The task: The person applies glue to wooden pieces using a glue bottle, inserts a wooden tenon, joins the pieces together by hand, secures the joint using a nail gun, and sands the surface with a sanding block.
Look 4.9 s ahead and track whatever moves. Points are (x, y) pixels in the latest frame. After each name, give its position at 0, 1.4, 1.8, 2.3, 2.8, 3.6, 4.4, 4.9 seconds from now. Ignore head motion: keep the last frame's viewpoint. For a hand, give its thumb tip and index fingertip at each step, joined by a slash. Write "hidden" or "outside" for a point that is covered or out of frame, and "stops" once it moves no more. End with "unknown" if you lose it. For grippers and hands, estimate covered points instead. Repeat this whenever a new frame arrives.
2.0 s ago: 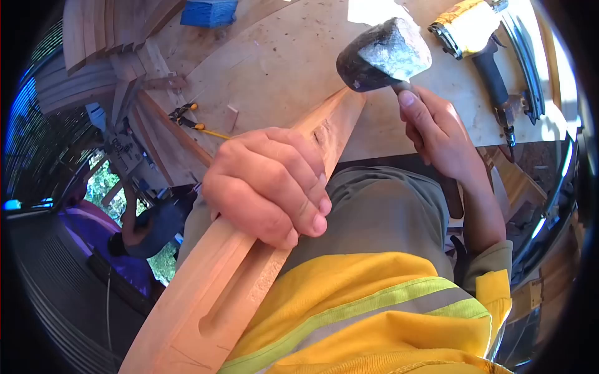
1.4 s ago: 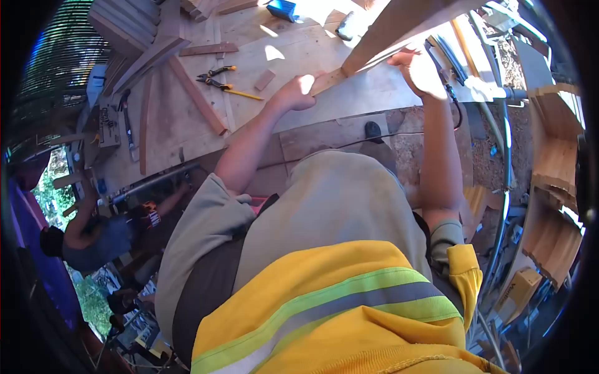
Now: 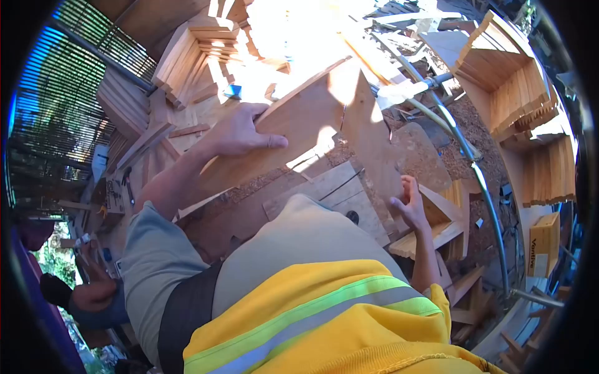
L-shaped joined wooden frame: (332, 117) (409, 70) outside (454, 14) (460, 42) (459, 40) (454, 36) (455, 36)
left hand: (283, 147)/(275, 125) (360, 85)/(361, 65) outside (283, 6)/outside (326, 45)/(296, 40) (332, 86)/(309, 90) (341, 99)/(321, 100) (350, 101)/(330, 101)
right hand: (389, 199)/(397, 176) (434, 171)/(451, 141) (423, 67)/(435, 64) (435, 23)/(437, 29) (439, 37)/(442, 47) (436, 36)/(443, 37) (429, 37)/(426, 32) (430, 36)/(428, 36)

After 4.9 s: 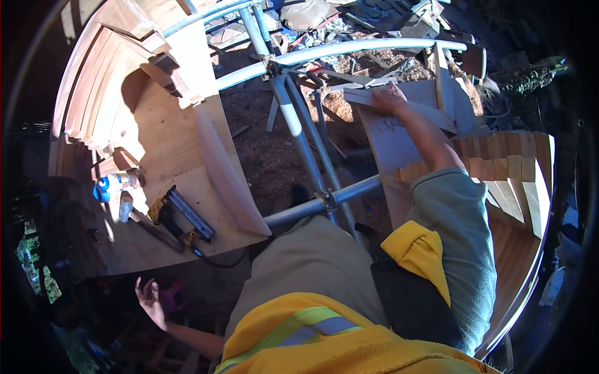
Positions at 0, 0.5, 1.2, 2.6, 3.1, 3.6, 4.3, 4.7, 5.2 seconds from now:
L-shaped joined wooden frame: (429, 110) (343, 100) hidden hidden hidden hidden hidden hidden hidden
yellow-handled pliers: hidden hidden (95, 232) (95, 232) (95, 232) (93, 232) (80, 238) (82, 244) (82, 244)
yellow pencil: hidden hidden hidden (95, 254) (95, 248) (88, 245) (80, 240) stops
left hand: (152, 284)/(139, 277) (166, 304)/(159, 300) (185, 333)/(184, 334) (125, 305)/(124, 303) (84, 274)/(82, 269) (77, 258)/(76, 252) (75, 256)/(74, 250) (80, 257)/(77, 248) (87, 262)/(82, 253)
right hand: (380, 99)/(377, 95) (368, 112)/(363, 96) (189, 278)/(185, 278) (89, 258)/(85, 251) (101, 248)/(99, 243) (94, 244)/(90, 231) (80, 249)/(83, 244) (84, 252)/(84, 246) (87, 209)/(81, 201)

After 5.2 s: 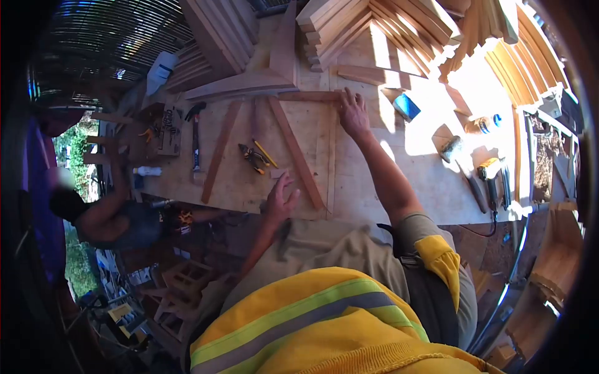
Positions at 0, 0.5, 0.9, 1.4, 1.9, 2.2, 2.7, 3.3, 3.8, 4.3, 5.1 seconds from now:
mitered wooden piece with mortise: (379, 77) (379, 77) (379, 77) (378, 78) (398, 109) (295, 178) (163, 225) (164, 241) (153, 210) (198, 181) (268, 185)
small flat wooden tenon: hidden hidden hidden hidden hidden hidden hidden hidden hidden (203, 170) (288, 160)
left hand: (298, 192)/(286, 172) (289, 185)/(278, 171) (403, 74)/(402, 60) (413, 102)/(415, 85) (396, 128)/(398, 95) (282, 226)/(276, 173) (160, 235)/(171, 222) (168, 242)/(172, 243) (150, 222)/(151, 207) (192, 199)/(182, 177) (265, 210)/(248, 175)
right hand: (340, 112)/(339, 96) (408, 113)/(410, 89) (504, 164)/(514, 161) (505, 144)/(523, 137) (408, 140)/(415, 101) (301, 173)/(303, 115) (151, 189)/(157, 177) (144, 145)/(145, 141) (141, 154)/(147, 146) (198, 171)/(207, 148) (286, 163)/(289, 155)

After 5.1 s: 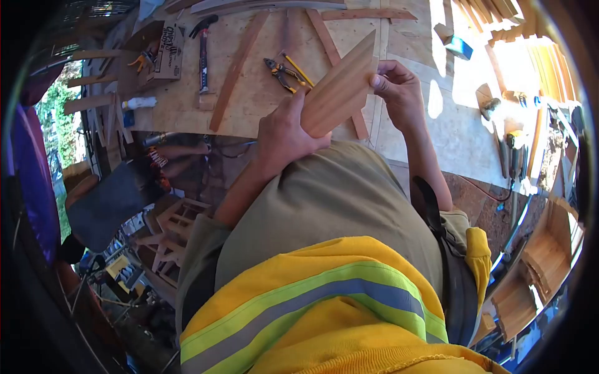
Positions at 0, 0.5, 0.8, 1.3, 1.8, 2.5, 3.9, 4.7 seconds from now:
mitered wooden piece with mortise: (323, 105) (310, 109) (289, 116) (287, 125) (342, 128) (421, 119) (419, 126) (418, 125)
small flat wooden tenon: (372, 75) (347, 88) (331, 96) (314, 103) (379, 114) (459, 119) (450, 112) (452, 107)
left hand: (326, 135)/(305, 87) (307, 144)/(289, 99) (286, 148)/(269, 107) (285, 156)/(266, 114) (337, 162)/(320, 117) (424, 141)/(415, 109) (441, 123)/(441, 95) (441, 122)/(443, 94)
right hand: (372, 77)/(371, 69) (355, 87)/(357, 85) (349, 94)/(348, 90) (328, 97)/(331, 95) (388, 106)/(385, 106) (455, 129)/(465, 116) (448, 113)/(444, 106) (451, 110)/(449, 109)

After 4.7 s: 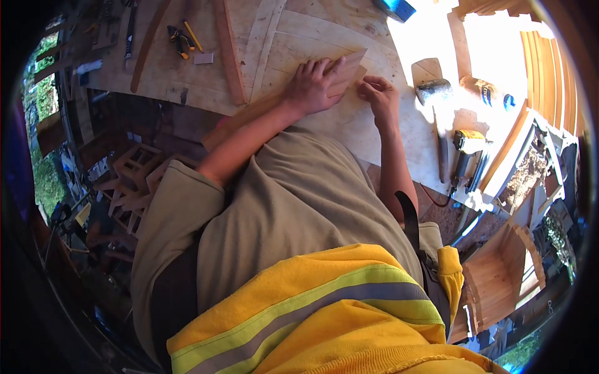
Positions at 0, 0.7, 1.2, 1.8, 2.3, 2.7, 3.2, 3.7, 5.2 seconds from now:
mitered wooden piece with mortise: (299, 93) (301, 78) (294, 78) (302, 70) (297, 75) (287, 83) (232, 125) (183, 128) (186, 130)
small flat wooden tenon: (358, 77) (373, 99) (379, 102) (375, 100) (375, 100) (375, 100) hidden hidden hidden
glue bottle with blue cap: (487, 93) (487, 93) (487, 93) (487, 93) (494, 95) (504, 119) hidden hidden hidden
left hand: (341, 94)/(344, 58) (330, 81)/(335, 46) (311, 89)/(295, 52) (311, 90)/(298, 54) (312, 91)/(294, 56) (293, 93)/(300, 59) (224, 145)/(250, 89) (165, 136)/(205, 117) (163, 131)/(214, 112)
right hand: (360, 81)/(361, 79) (378, 100)/(379, 98) (383, 103)/(392, 97) (399, 101)/(410, 98) (500, 120)/(486, 90) (521, 137)/(514, 102) unknown

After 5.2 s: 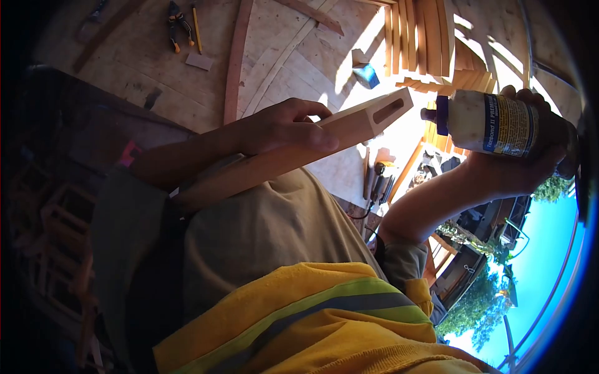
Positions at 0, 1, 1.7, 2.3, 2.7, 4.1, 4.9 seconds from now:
mitered wooden piece with mortise: (309, 145) (312, 153) (317, 150) (324, 146) (320, 142) (318, 157) (322, 155)
glue bottle with blue cap: (496, 126) (491, 151) (482, 162) (492, 149) (498, 140) (519, 177) (506, 201)
left hand: (335, 141)/(335, 137) (334, 160)/(335, 132) (334, 168)/(335, 133) (337, 163)/(333, 132) (336, 159)/(331, 126) (338, 174)/(332, 137) (338, 173)/(332, 140)
right hand: (557, 163)/(552, 116) (542, 192)/(534, 132) (534, 207)/(534, 140) (531, 196)/(532, 136) (539, 183)/(536, 128) (551, 246)/(563, 175) (548, 272)/(562, 195)

